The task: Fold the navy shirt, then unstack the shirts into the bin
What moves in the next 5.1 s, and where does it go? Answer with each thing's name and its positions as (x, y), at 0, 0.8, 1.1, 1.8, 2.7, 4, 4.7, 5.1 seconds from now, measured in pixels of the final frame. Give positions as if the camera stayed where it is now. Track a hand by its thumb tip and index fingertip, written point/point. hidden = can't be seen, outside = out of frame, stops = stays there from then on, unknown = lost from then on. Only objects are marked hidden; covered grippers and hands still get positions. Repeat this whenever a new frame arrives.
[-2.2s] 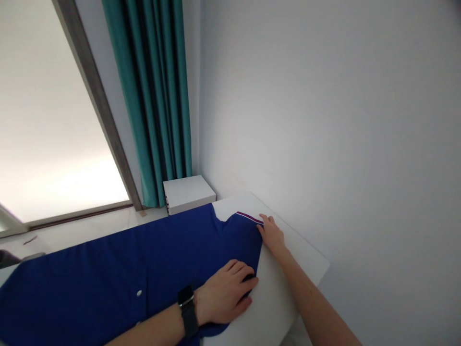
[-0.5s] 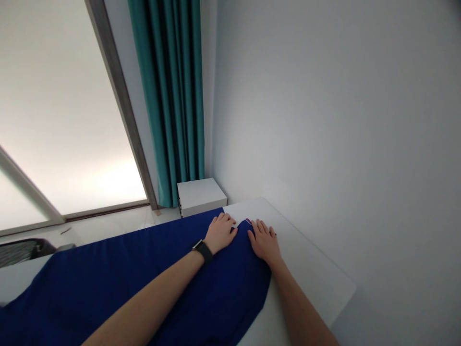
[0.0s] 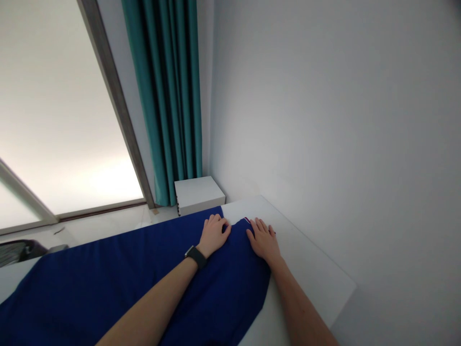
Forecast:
navy polo shirt: (146, 282) (146, 282) (146, 282) (146, 282) (146, 282) (143, 285) (150, 288) (150, 291)
left hand: (230, 226)/(228, 229) (230, 227)/(229, 230) (229, 227)/(228, 229) (241, 240)/(248, 226) (245, 251)/(249, 234) (212, 253)/(218, 251) (208, 244)/(209, 232) (210, 249)/(213, 238)
right hand: (248, 230)/(251, 220) (241, 235)/(239, 219) (235, 239)/(236, 223) (257, 232)/(259, 221) (265, 232)/(267, 224) (273, 229)/(273, 231) (197, 279)/(195, 282) (231, 233)/(220, 228)

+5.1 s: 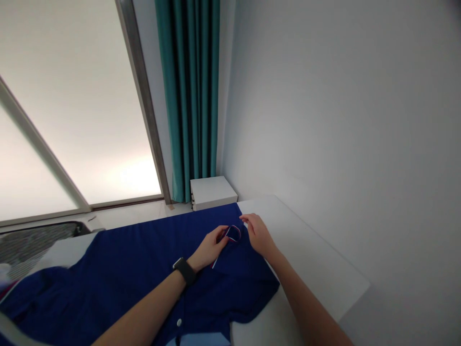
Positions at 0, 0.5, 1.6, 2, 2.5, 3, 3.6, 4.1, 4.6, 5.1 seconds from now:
left hand: (230, 238)/(233, 229) (226, 231)/(233, 229) (217, 234)/(216, 219) (217, 234)/(221, 222) (220, 237)/(225, 227) (219, 238)/(224, 240) (227, 222)/(225, 222) (222, 220)/(222, 224) stops
right hand: (250, 225)/(239, 221) (240, 235)/(233, 227) (245, 231)/(234, 223) (248, 230)/(238, 218) (245, 222)/(241, 223) (241, 222)/(244, 222) (242, 218)/(243, 222) (244, 221)/(244, 222) stops

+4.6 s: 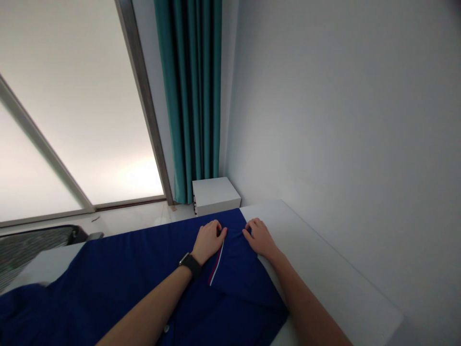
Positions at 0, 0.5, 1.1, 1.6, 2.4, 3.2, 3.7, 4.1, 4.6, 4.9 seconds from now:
left hand: (225, 228)/(221, 232) (222, 227)/(220, 233) (222, 227)/(220, 224) (223, 230)/(223, 230) (223, 228)/(223, 231) (214, 263)/(218, 267) (218, 273)/(221, 269) (210, 271)/(216, 275) (211, 270)/(219, 267) (244, 273)/(250, 251)
right hand: (245, 229)/(246, 230) (247, 231)/(246, 230) (258, 223)/(252, 224) (250, 227)/(249, 230) (237, 279)/(233, 252) (251, 258)/(244, 243) (257, 253)/(248, 241) (248, 268)/(243, 247) (261, 251)/(256, 235) (258, 257)/(253, 241)

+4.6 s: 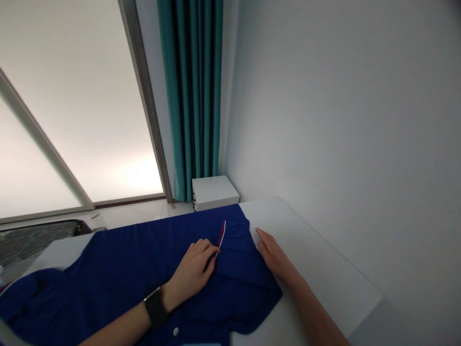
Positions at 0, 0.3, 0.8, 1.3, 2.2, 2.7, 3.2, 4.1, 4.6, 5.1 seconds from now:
left hand: (213, 257)/(220, 255) (242, 259)/(248, 241) (248, 250)/(247, 233) (246, 252)/(243, 232) (224, 234)/(228, 225) (220, 252)/(220, 249) (220, 261)/(224, 242) (215, 262)/(216, 265) stops
right hand: (258, 241)/(254, 228) (255, 247)/(251, 233) (251, 253)/(249, 235) (260, 275)/(251, 250) (238, 273)/(233, 249) (237, 273)/(232, 249) (237, 273)/(232, 250) (248, 269)/(240, 249) (227, 260)/(225, 240) (238, 241)/(237, 227)

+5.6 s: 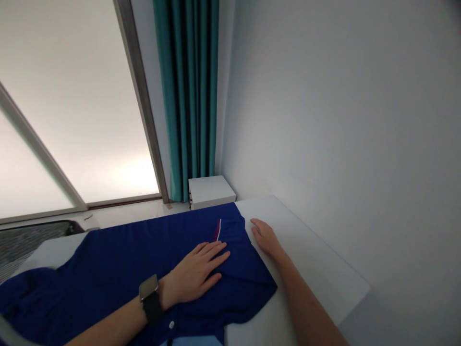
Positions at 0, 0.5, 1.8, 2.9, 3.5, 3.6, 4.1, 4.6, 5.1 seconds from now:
navy polo shirt: (173, 266) (173, 266) (173, 266) (173, 266) (153, 299) (143, 304) (149, 284) (163, 277) (175, 271)
left hand: (218, 275)/(232, 256) (227, 306)/(239, 273) (199, 305)/(211, 273) (105, 310)/(124, 289) outside outside outside outside (3, 312)/(31, 283)
right hand: (254, 228)/(250, 221) (254, 229)/(250, 222) (236, 269)/(235, 246) (158, 292)/(159, 270) (153, 294)/(152, 275) (123, 307)/(120, 292) outside (89, 278)/(82, 278) (76, 292)/(85, 294)

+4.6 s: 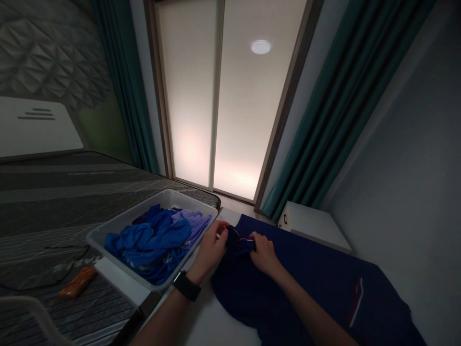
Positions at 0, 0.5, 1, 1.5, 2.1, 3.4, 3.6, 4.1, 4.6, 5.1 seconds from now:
navy polo shirt: (299, 286) (307, 289) (309, 287) (309, 288) (311, 291) (311, 291) (313, 291) (308, 288) stops
left hand: (225, 229)/(228, 226) (222, 234)/(228, 227) (234, 219)/(236, 219) (237, 248)/(234, 242) (206, 276)/(216, 269) (208, 285)/(215, 288) (217, 280)/(222, 280) (242, 226)/(246, 224) (233, 226)/(234, 227) (232, 227)/(233, 229)
right hand: (252, 245)/(247, 241) (251, 249)/(252, 254) (262, 242)/(261, 237) (260, 256)/(256, 237) (263, 252)/(253, 241) (275, 275)/(264, 261) (272, 268)/(265, 262) (271, 258)/(264, 236) (270, 253)/(265, 235) (271, 254)/(264, 242)

